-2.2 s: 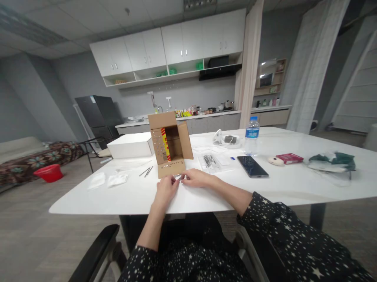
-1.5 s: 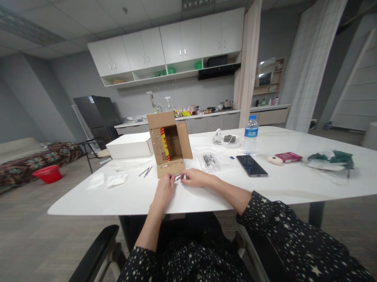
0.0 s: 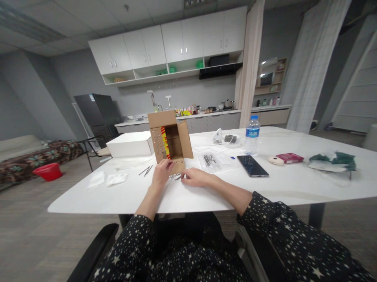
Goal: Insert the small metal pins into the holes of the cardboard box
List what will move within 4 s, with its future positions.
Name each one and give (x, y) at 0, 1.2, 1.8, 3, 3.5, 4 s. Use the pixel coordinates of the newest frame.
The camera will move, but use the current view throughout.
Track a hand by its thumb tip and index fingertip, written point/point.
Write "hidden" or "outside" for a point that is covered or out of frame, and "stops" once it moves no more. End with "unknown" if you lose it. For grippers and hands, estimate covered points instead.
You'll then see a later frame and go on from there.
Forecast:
small metal pin: (171, 162) (174, 167) (174, 167) (163, 160) stops
left hand: (174, 163)/(174, 164) (175, 169)/(175, 165) (175, 168)/(175, 168) (165, 161)/(163, 158) stops

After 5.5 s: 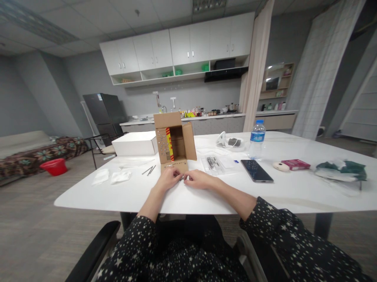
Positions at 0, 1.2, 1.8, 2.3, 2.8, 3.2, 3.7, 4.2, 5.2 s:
small metal pin: (180, 175) (176, 167) (174, 164) (175, 165) (174, 164) (175, 162) (175, 162) (176, 163) hidden
left hand: (182, 175)/(180, 176) (177, 168)/(177, 169) (176, 166)/(177, 164) (176, 166)/(177, 165) (175, 165)/(178, 163) (176, 164)/(178, 162) (176, 165)/(178, 163) (176, 166)/(178, 165) (182, 169)/(183, 169)

